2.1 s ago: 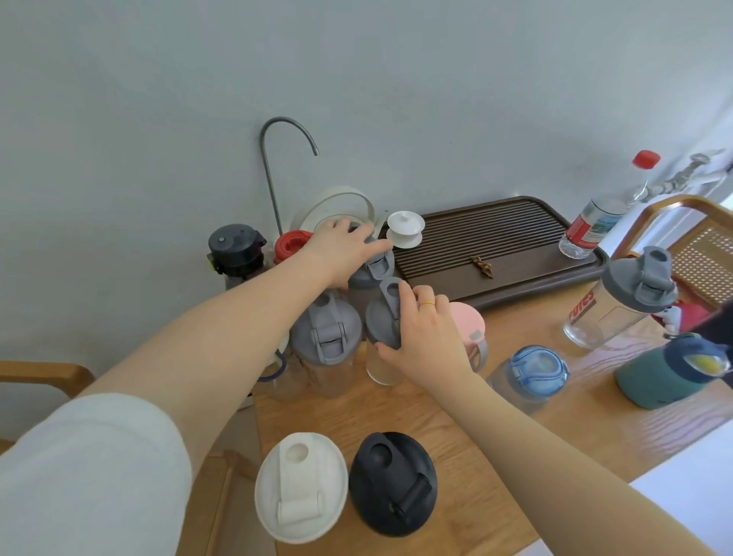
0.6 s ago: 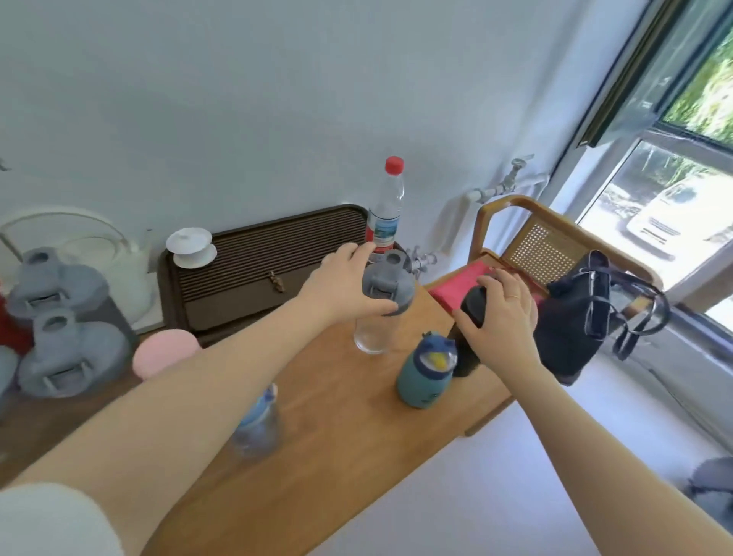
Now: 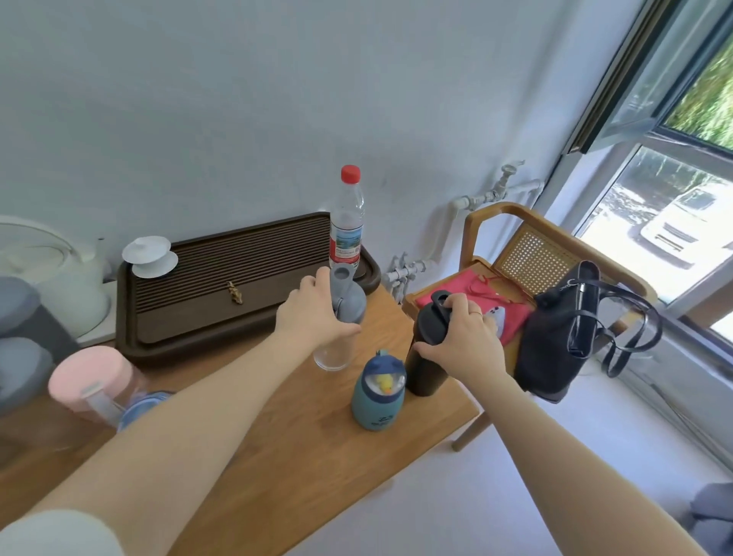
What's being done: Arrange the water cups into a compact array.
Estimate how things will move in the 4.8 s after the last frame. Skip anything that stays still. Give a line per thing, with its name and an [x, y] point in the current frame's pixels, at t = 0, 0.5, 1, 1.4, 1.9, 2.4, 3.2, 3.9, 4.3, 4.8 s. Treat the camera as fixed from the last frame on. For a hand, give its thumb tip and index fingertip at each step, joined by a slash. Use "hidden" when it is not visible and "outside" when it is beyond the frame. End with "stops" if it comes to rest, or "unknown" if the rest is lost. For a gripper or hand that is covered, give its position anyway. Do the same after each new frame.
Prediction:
clear shaker bottle with gray lid: [340, 321] [310, 241] outside outside outside outside outside outside outside outside
tall black shaker bottle: [429, 346] [389, 245] outside outside outside outside outside outside outside outside
left hand: [364, 328]/[329, 276] [329, 243]/[286, 171] outside unknown
right hand: [416, 338]/[446, 301] [370, 258]/[399, 196] outside outside outside outside outside outside outside outside

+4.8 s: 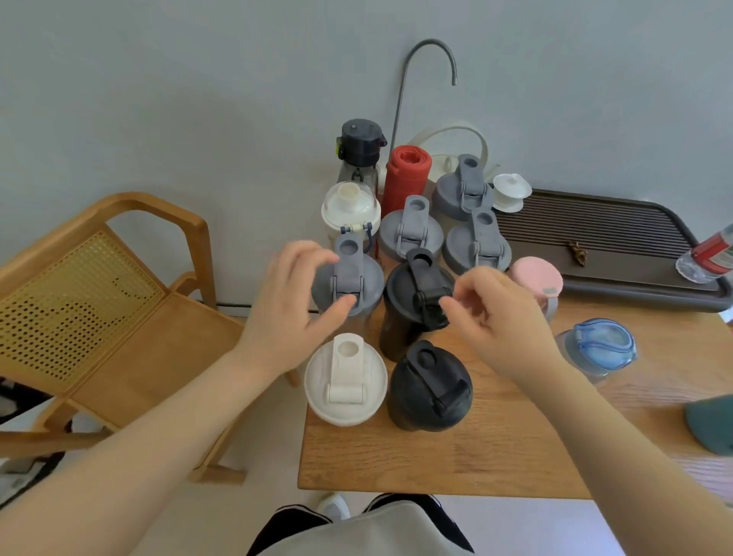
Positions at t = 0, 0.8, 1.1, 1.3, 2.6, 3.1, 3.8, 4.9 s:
white shaker cup: [346, 379] [406, 403] [437, 390] [438, 389] [473, 401] [504, 390] [489, 336] [485, 314]
short black shaker cup: [428, 389] [468, 377] [491, 369] [491, 369] [491, 369] [519, 355] [531, 340] [522, 337]
clear bottle with light blue lid: [596, 350] [596, 350] [596, 350] [572, 365] [624, 352] stops
left hand: [354, 289]/[338, 260] [435, 448]/[396, 353] [467, 434]/[422, 342] [469, 432]/[425, 344] [475, 437]/[507, 352] [499, 424]/[527, 351] [462, 372]/[484, 324] [493, 357]/[519, 295]
right hand: [440, 298]/[456, 298] [474, 415]/[479, 325] [538, 341]/[552, 292] [565, 361]/[574, 313] [565, 312]/[576, 256] [539, 389]/[524, 315] [548, 371]/[540, 306] [542, 393]/[544, 325]

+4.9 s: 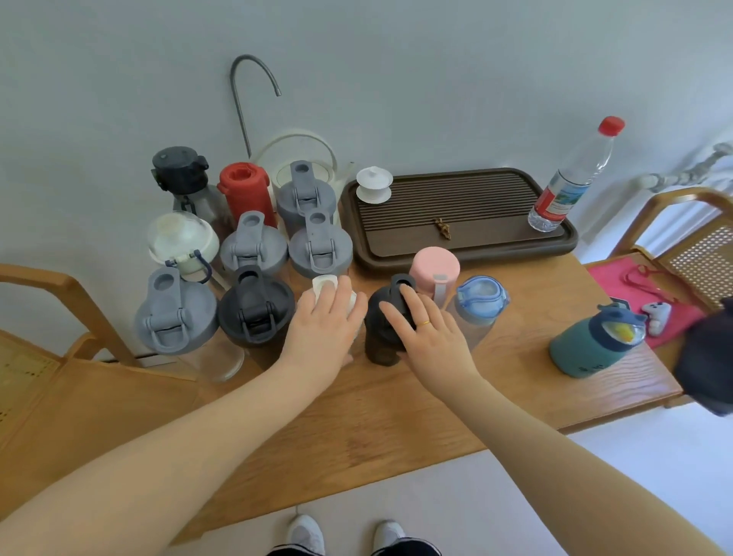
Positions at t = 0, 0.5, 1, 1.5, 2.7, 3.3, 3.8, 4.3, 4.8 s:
short black shaker cup: [391, 321] [390, 324] [389, 328] [389, 328] [389, 328] [389, 328] [400, 316] [406, 317] [412, 311]
pink bottle with gray strap: [434, 279] [434, 279] [457, 281] [439, 283] [370, 267] [373, 257] [365, 259] stops
clear bottle with light blue lid: [475, 310] [475, 310] [475, 310] [475, 310] [475, 310] [475, 310] [475, 310] [465, 311] [444, 300]
teal bottle with navy lid: [596, 340] [596, 340] [599, 346] [541, 259] [437, 251] [421, 271] [453, 264] stops
left hand: [351, 349]/[358, 286] [456, 323]/[451, 288] [483, 285]/[477, 266] [464, 284]/[453, 234] [387, 252]/[387, 221] [390, 263]/[374, 237] [438, 335]/[416, 271] [425, 335]/[419, 274] [425, 326]/[406, 269]
right hand: [408, 369]/[394, 307] [530, 321]/[548, 289] [591, 346]/[592, 310] [529, 266]/[528, 226] [425, 266]/[407, 230] [410, 288]/[391, 249] [498, 297]/[468, 290] [459, 341]/[457, 291] [435, 330]/[444, 285]

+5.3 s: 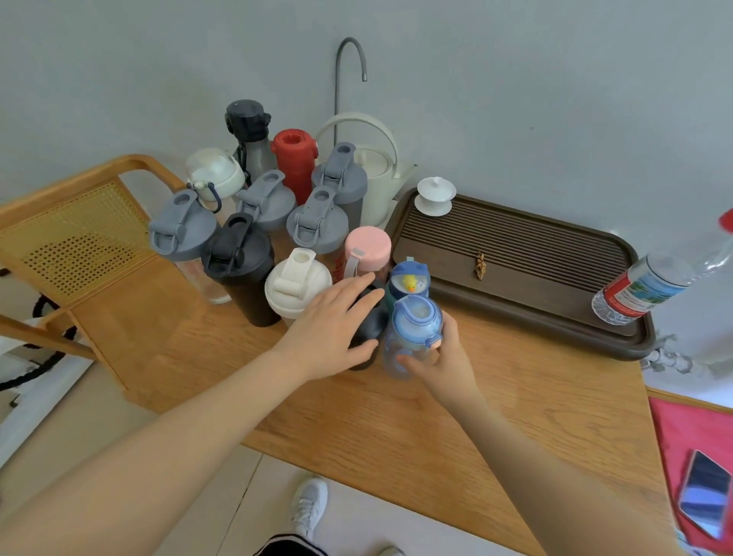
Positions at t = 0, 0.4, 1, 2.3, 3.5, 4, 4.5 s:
clear bottle with light blue lid: [411, 334] [470, 322] [490, 284] [409, 273] stops
teal bottle with navy lid: [407, 283] [408, 296] [431, 324] [404, 352] [385, 335] stops
left hand: [377, 337]/[381, 284] [420, 283]/[421, 259] [426, 327]/[441, 290] [363, 339]/[390, 272] [270, 289]/[283, 241] [174, 264]/[182, 185] [184, 260]/[188, 190]
right hand: [394, 359]/[422, 310] [447, 330]/[491, 301] [478, 295]/[503, 259] [389, 380]/[410, 327] [338, 310]/[368, 270] [226, 299]/[223, 226] [231, 308]/[240, 249]

